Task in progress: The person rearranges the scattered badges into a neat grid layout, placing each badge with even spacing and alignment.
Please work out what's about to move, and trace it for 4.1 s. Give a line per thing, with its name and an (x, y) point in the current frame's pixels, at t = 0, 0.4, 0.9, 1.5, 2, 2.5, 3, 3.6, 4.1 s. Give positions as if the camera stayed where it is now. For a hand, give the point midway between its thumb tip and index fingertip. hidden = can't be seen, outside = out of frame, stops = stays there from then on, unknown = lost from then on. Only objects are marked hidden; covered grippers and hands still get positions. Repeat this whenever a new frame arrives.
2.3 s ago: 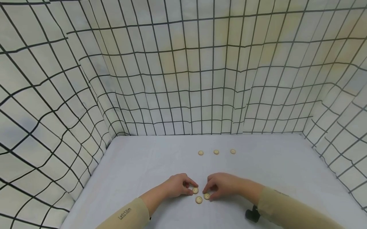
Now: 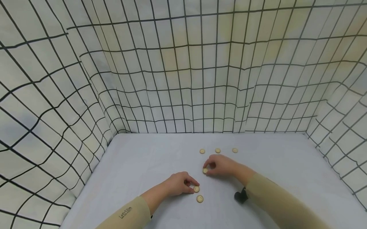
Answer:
round cream badge: (205, 170) (202, 165) (202, 162) stops
right hand: (198, 171) (195, 166) (195, 163) (194, 160) (194, 160) (196, 160) (201, 164) (203, 171) (200, 183)

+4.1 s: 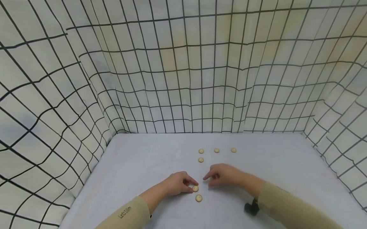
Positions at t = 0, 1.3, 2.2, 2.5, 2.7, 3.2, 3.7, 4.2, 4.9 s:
round cream badge: (199, 198) (199, 198) (200, 199) (200, 199) (200, 199) (202, 196) (206, 186) (211, 173) (217, 163)
right hand: (199, 183) (192, 199) (192, 199) (192, 200) (192, 200) (194, 197) (198, 186) (203, 174) (209, 163)

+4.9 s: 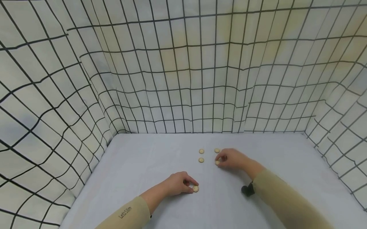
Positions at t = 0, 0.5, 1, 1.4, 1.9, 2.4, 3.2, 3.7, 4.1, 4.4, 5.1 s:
right hand: (209, 163) (210, 160) (210, 160) (210, 161) (210, 161) (216, 158) (227, 151) stops

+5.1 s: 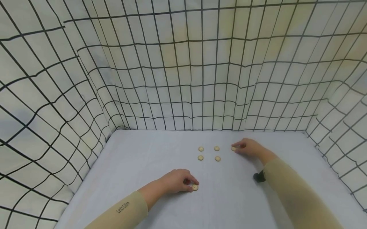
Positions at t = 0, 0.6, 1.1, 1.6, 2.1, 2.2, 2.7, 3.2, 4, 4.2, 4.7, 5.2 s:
round cream badge: (196, 187) (195, 188) (195, 187) (200, 181) (211, 172) (213, 171) (221, 161) (229, 158) (231, 159) stops
left hand: (188, 187) (188, 188) (189, 188) (193, 180) (204, 172) (206, 171) (214, 160) (222, 157) (224, 158) stops

